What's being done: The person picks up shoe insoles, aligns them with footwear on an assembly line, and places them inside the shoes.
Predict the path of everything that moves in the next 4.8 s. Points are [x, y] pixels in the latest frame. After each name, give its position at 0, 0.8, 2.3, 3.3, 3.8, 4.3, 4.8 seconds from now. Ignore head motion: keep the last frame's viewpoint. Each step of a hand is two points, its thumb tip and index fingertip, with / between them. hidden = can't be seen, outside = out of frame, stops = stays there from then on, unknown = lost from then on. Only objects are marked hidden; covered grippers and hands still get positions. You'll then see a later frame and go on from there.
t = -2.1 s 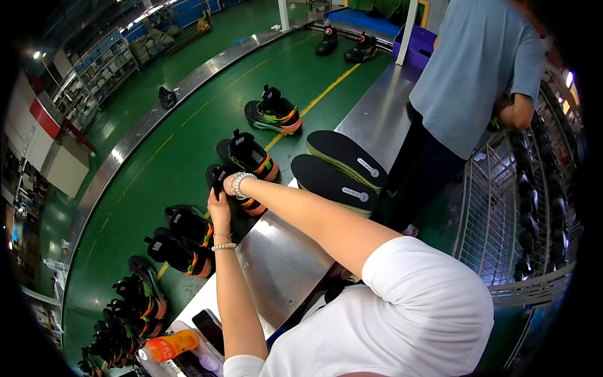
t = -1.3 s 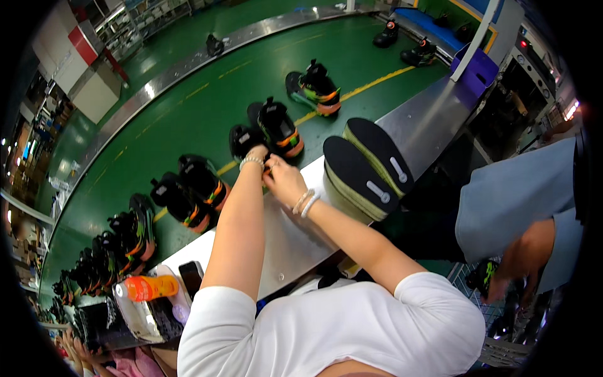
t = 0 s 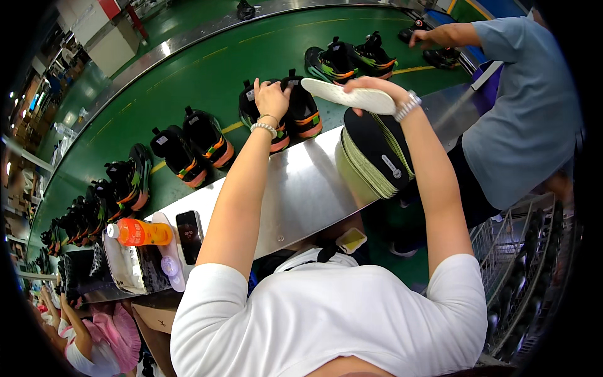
black sneaker with orange and green trim: [301, 106] [303, 109] [303, 103] [303, 104] [306, 94] [288, 99] [288, 99]
black sneaker with orange and green trim: [332, 63] [332, 63] [332, 63] [332, 63] [332, 63] [330, 68] [346, 66]
black insole with pale underside: [349, 96] [308, 104] hidden hidden hidden hidden hidden
left hand: [291, 87]/[280, 86] [294, 89]/[283, 85] [312, 111]/[311, 111] [288, 86]/[287, 83] [254, 101]/[260, 96] [232, 87]/[243, 100] [238, 91]/[245, 102]
right hand: [352, 84]/[347, 94] [302, 103]/[308, 104] [317, 123]/[321, 112] [306, 126]/[312, 118] [297, 127]/[304, 118] [335, 79]/[347, 75] [360, 75]/[369, 71]

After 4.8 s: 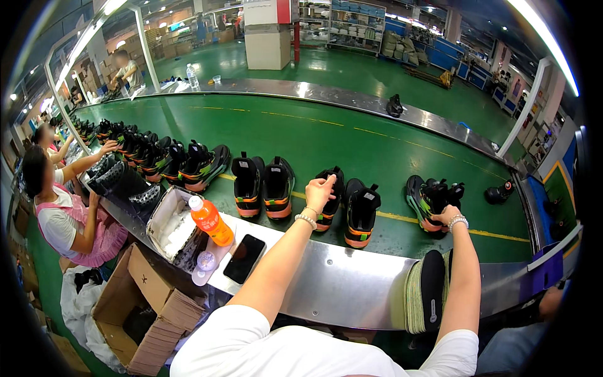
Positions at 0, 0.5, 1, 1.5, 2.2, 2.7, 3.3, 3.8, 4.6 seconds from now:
black sneaker with orange and green trim: [426, 204] [396, 218] [394, 217] [394, 217] [398, 199] [388, 218] stops
black sneaker with orange and green trim: [449, 203] [421, 214] stops
left hand: [334, 175]/[333, 186] [335, 173]/[333, 183] [335, 189]/[328, 191] [154, 195]/[156, 200] [378, 207]/[376, 189] [387, 198]/[373, 201] [387, 199]/[377, 202] [389, 199]/[376, 203] [384, 200]/[372, 198]
right hand: [432, 218]/[442, 217] [403, 247]/[410, 236] [428, 292]/[445, 269] [437, 288]/[458, 261] [393, 227]/[396, 218] [386, 221]/[389, 220] [386, 208]/[386, 211] [380, 202]/[380, 204] [382, 209]/[381, 212]

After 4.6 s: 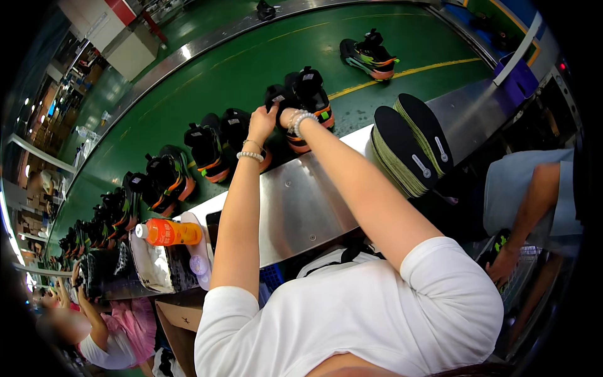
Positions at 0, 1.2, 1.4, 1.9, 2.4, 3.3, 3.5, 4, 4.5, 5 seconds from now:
black sneaker with orange and green trim: [313, 97] [313, 97] [313, 97] [313, 97] [315, 102] [321, 104] [313, 104] [328, 92] [325, 96] [315, 105]
black insole with pale underside: [426, 132] [426, 132] [428, 128] [432, 121] [371, 97] hidden hidden hidden hidden hidden
left hand: [278, 105]/[269, 110] [293, 136]/[293, 136] [294, 135]/[294, 134] [339, 122]/[330, 114] [300, 97]/[291, 79] [301, 105]/[299, 89] [294, 105]/[293, 93] [326, 98]/[321, 95] [326, 117]/[316, 122] [322, 127]/[319, 134]
right hand: [284, 114]/[286, 116] [393, 120]/[393, 108] [427, 122]/[436, 105] [431, 138]/[445, 106] [365, 85]/[362, 96] [302, 106]/[303, 98] [293, 107]/[295, 103] [326, 127]/[334, 109] [325, 127]/[330, 112] [352, 55]/[355, 45]

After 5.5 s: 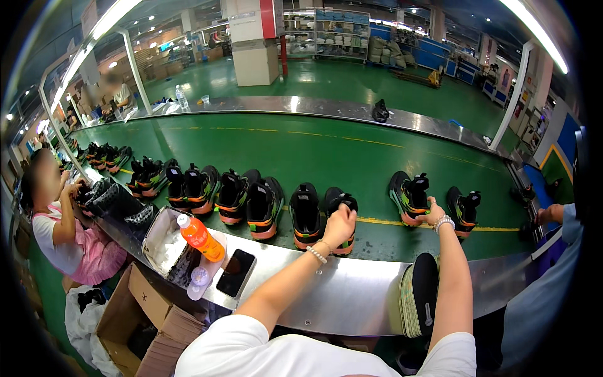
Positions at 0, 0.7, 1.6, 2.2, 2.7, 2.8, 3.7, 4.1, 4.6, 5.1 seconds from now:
black sneaker with orange and green trim: [341, 219] [326, 215] stops
black sneaker with orange and green trim: [410, 198] [439, 205] [377, 224] [373, 226] [373, 226] [373, 226] [374, 224] stops
black sneaker with orange and green trim: [463, 209] [465, 204] [407, 216] [401, 221] stops
left hand: [352, 211]/[348, 212] [336, 190]/[339, 198] [321, 204]/[318, 211] [294, 179]/[295, 193] [292, 178]/[294, 188] [286, 178]/[289, 185] [149, 233]/[141, 231] [345, 217]/[341, 201] [371, 207]/[367, 208] [386, 212]/[384, 210]
right hand: [417, 219]/[429, 200] [447, 216]/[455, 211] [392, 249]/[398, 239] [434, 286]/[448, 261] [422, 303]/[445, 266] [423, 303]/[443, 266] [395, 228]/[399, 221] [377, 219]/[378, 219] [366, 211]/[365, 209] [383, 235]/[385, 232]

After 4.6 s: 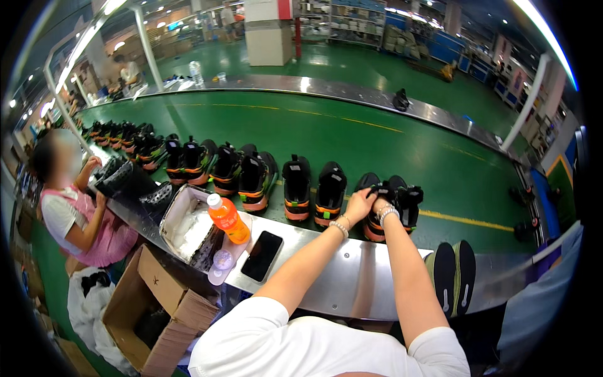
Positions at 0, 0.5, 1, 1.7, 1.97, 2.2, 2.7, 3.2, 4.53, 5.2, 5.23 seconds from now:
black sneaker with orange and green trim: [404, 203] [404, 203] [404, 203] [404, 203] [404, 209] [405, 213] [390, 210] [390, 215] [379, 208] [399, 217] [393, 215]
black insole with pale underside: [464, 277] [464, 277] [464, 277] [464, 277] [463, 265] [463, 265] [466, 264] [424, 216] hidden hidden hidden
left hand: [376, 193]/[372, 193] [390, 199]/[389, 196] [371, 214]/[366, 216] [356, 165]/[351, 174] [392, 223]/[387, 214] [401, 232]/[389, 228] [379, 199]/[378, 190] [381, 199]/[377, 196] [370, 200]/[369, 196] [387, 199]/[386, 193] [384, 203]/[382, 197]
right hand: [370, 197]/[369, 195] [386, 221]/[389, 218] [373, 227]/[380, 219] [445, 263]/[451, 255] [456, 269]/[473, 259] [454, 278]/[476, 261] [460, 271]/[480, 258] [424, 207]/[418, 212] [357, 212]/[364, 207] [396, 254]/[392, 253] [396, 264]/[392, 264]

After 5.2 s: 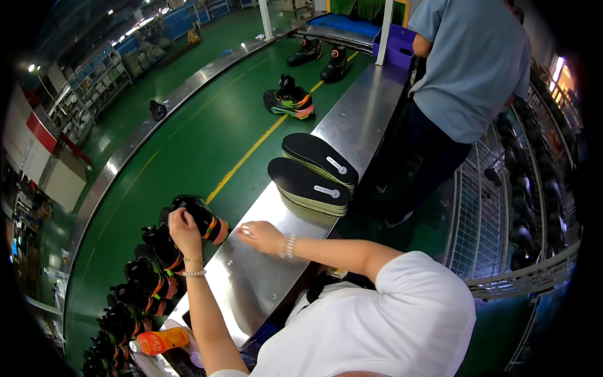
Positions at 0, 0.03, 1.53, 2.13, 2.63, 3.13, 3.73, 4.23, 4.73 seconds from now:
black sneaker with orange and green trim: [201, 220] [199, 221] [182, 230] stops
black sneaker with orange and green trim: [289, 99] [289, 99] [289, 99] [289, 99] [289, 99] [289, 99] [259, 103] [269, 112] [240, 158]
small translucent packet: hidden hidden hidden hidden [134, 374] [140, 343] hidden hidden hidden
left hand: [187, 213]/[183, 210] [193, 215]/[187, 212] [163, 221]/[171, 216] [170, 226]/[172, 224] outside [138, 350]/[133, 346] [284, 125]/[282, 112] [285, 124]/[282, 111] [254, 171]/[248, 169]
right hand: [240, 237]/[240, 238] [250, 241]/[251, 242] [283, 254]/[283, 254] [285, 252]/[285, 252] [287, 257]/[287, 256] [289, 231]/[287, 229] [310, 195]/[304, 173] [307, 195]/[303, 173] [311, 198]/[301, 168]

